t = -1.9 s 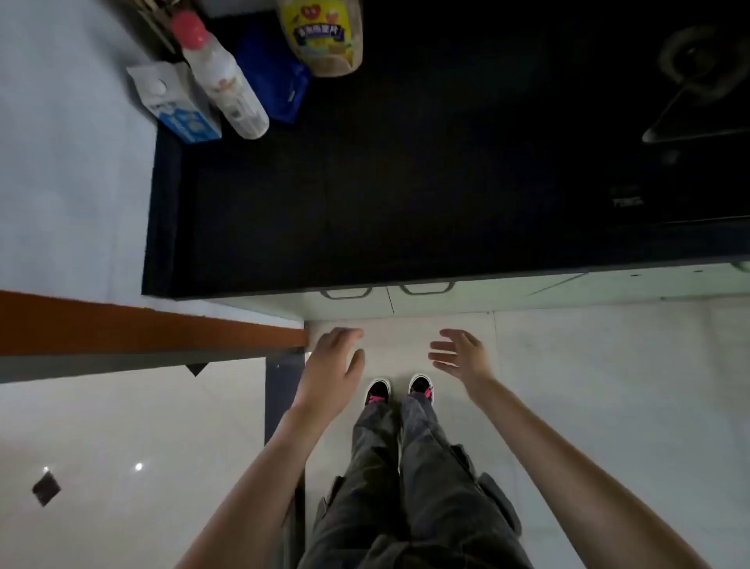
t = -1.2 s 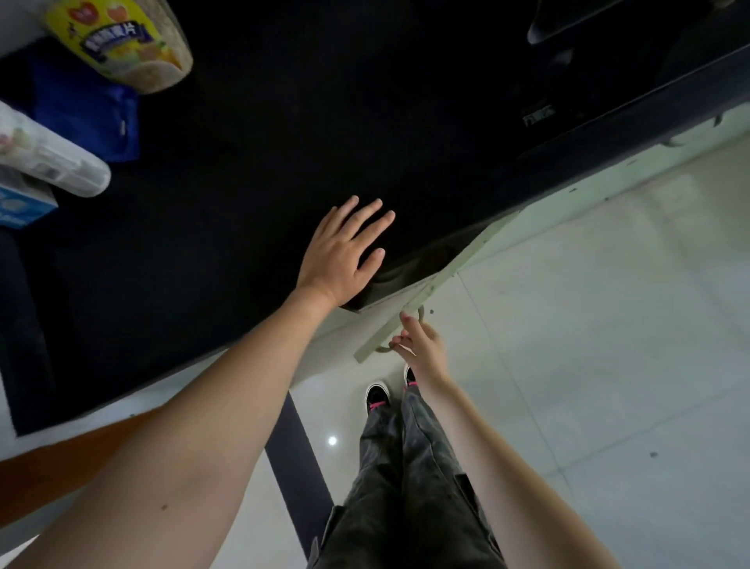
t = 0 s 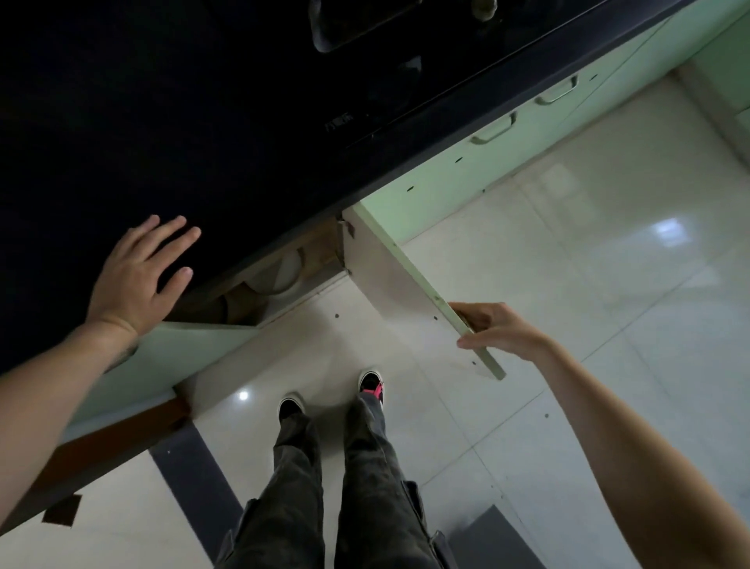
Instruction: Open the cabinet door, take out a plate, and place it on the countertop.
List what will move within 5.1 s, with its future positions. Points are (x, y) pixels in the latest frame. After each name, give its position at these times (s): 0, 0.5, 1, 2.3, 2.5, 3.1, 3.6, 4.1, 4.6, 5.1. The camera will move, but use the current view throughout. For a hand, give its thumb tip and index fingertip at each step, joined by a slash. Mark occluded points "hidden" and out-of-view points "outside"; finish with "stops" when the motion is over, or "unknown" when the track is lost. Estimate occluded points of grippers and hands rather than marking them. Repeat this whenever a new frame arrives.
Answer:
light green cabinet door with metal handle: (410, 299) (383, 282) stops
light green cabinet door with metal handle: (173, 355) (173, 355) (173, 355) (100, 446) (87, 485) (74, 491) (81, 491) (72, 500) stops
left hand: (187, 266)/(192, 229) (170, 266)/(174, 232) (46, 394)/(76, 380) (64, 510)/(94, 509) outside outside outside (60, 568)/(55, 552) (223, 396)/(220, 392) (189, 336)/(183, 332)
right hand: (462, 349)/(445, 315) (415, 318)/(417, 270) (59, 334)/(19, 293) (5, 364)/outside (7, 363)/outside (5, 360)/outside (1, 361)/outside (158, 426)/(146, 408) (257, 339)/(249, 330) (220, 306)/(215, 303)

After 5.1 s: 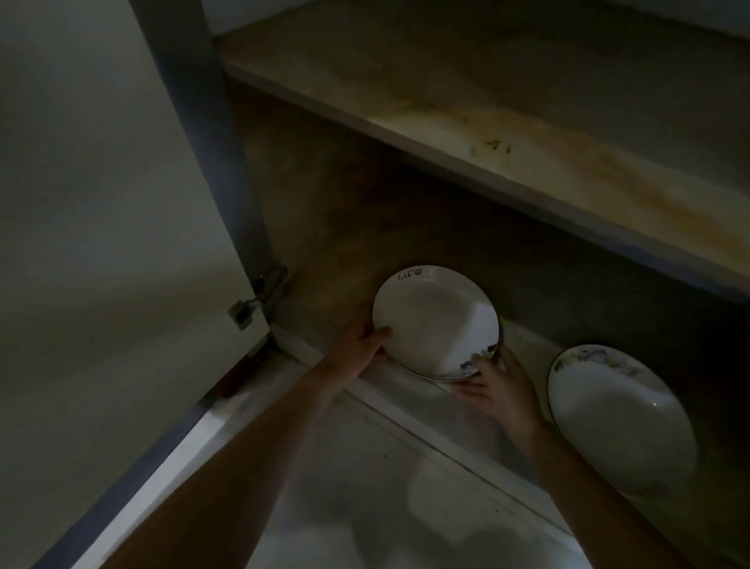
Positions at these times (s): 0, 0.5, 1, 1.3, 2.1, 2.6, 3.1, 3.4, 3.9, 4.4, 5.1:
white plate with lettering and cartoon rim: (436, 323) (428, 440) hidden hidden hidden hidden hidden hidden hidden hidden hidden
left hand: (385, 333)/(383, 320) (338, 483)/(331, 420) unknown
right hand: (471, 359)/(472, 348) (504, 520)/(496, 462) unknown

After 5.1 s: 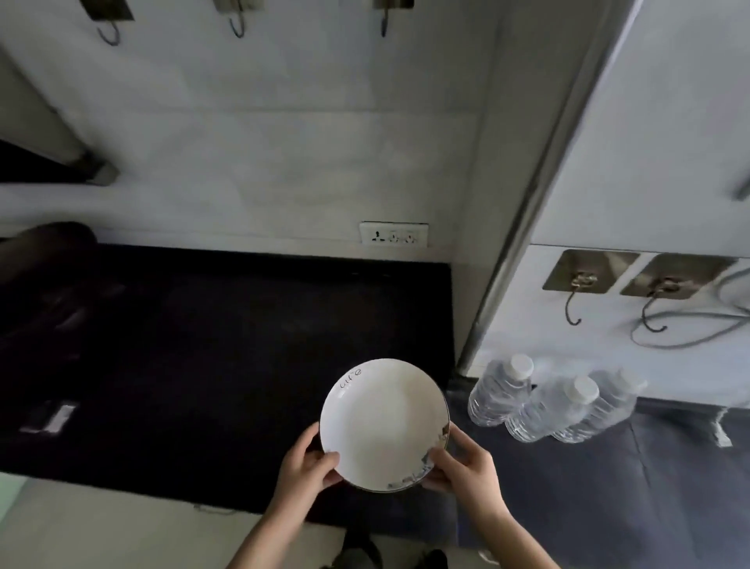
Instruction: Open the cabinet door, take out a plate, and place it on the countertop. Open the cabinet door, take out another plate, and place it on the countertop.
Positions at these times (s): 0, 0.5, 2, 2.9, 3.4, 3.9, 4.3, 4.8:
white plate with lettering and cartoon rim: (384, 425) (377, 328) (389, 307) stops
left hand: (338, 460)/(331, 423) (345, 346)/(336, 324) (297, 389)/(303, 377) outside outside outside outside outside
right hand: (429, 455)/(426, 422) (411, 353)/(413, 338) (408, 391)/(394, 386) outside outside outside outside outside

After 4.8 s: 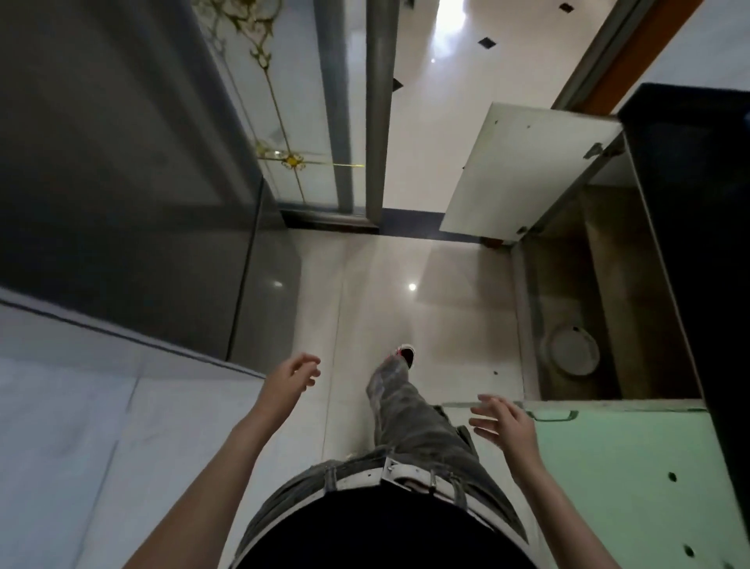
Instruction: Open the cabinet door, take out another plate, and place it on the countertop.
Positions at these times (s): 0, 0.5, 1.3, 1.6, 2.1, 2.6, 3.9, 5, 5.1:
white plate with lettering and cartoon rim: (574, 350) (574, 350) (574, 350) (574, 350) (574, 350) (567, 344) (584, 235) outside outside
left hand: (312, 366)/(321, 367) (352, 224)/(360, 227) (496, 173)/(498, 175) (522, 239)/(524, 244) (543, 317)/(546, 319) (554, 331)/(563, 329) (573, 206)/(595, 212) outside outside
right hand: (491, 404)/(476, 403) (510, 240)/(496, 240) (535, 276)/(533, 269) (547, 309)/(549, 300) (550, 360)/(550, 362) (555, 360)/(568, 364) (521, 258)/(541, 293) outside outside

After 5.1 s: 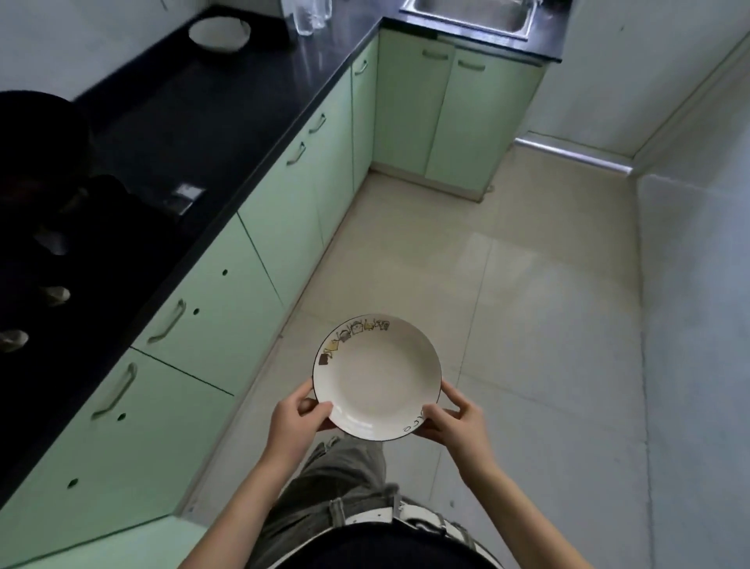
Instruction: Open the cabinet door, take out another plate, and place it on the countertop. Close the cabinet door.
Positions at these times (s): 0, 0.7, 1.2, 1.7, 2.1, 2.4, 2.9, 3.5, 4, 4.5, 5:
white plate with lettering and cartoon rim: (377, 377) (406, 134) (318, 75) (231, 39) (194, 57) (189, 60) (182, 63) (181, 56) (181, 56) hidden hidden
left hand: (328, 406)/(333, 373) (373, 161)/(377, 147) (307, 102)/(300, 95) (229, 65)/(219, 57) (194, 75)/(178, 85) (189, 78)/(173, 89) (180, 79)/(164, 87) (179, 53)/(166, 60) (265, 84)/(258, 87) (428, 154)/(424, 154) (516, 219)/(510, 218)
right hand: (426, 415)/(431, 376) (439, 162)/(443, 152) (351, 86)/(343, 80) (261, 44)/(249, 37) (222, 57)/(208, 54) (216, 59)/(202, 55) (210, 63)/(198, 59) (214, 33)/(210, 40) (257, 56)/(257, 60) (335, 142)/(344, 147) (385, 226)/(396, 230)

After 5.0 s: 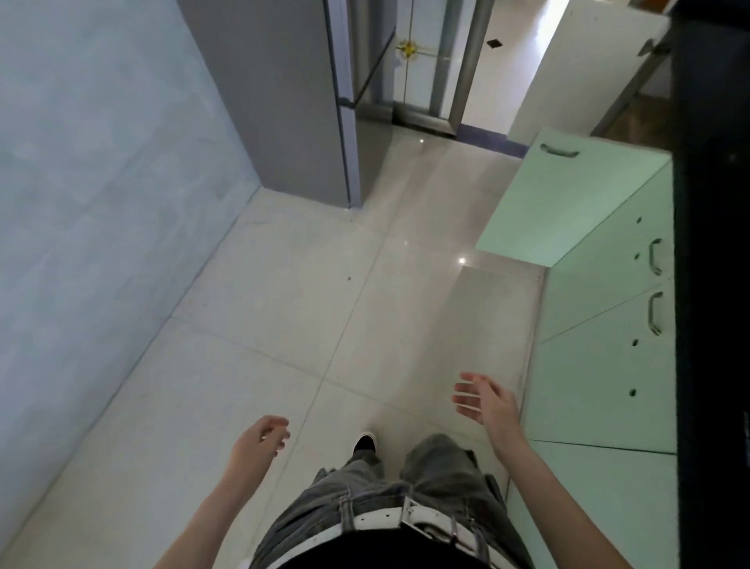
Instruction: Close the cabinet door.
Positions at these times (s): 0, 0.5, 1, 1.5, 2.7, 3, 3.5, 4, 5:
light green cabinet door with metal handle: (562, 199) (562, 199) (562, 199) (562, 199) (562, 199) (566, 187) (595, 140) (634, 128) (680, 76)
left hand: (279, 433)/(289, 431) (384, 230)/(391, 230) (379, 147)/(385, 147) (437, 47)/(441, 53) (656, 40)/(670, 49) (686, 86)/(703, 94) (692, 87)/(710, 98) (691, 89)/(709, 99) (702, 67)/(709, 78)
right hand: (476, 381)/(460, 381) (519, 260)/(506, 262) (502, 124)/(491, 128) (531, 82)/(521, 85) (608, 115)/(619, 128) (605, 150)/(615, 163) (628, 111)/(629, 143) (648, 112)/(649, 140) (675, 69)/(687, 64)

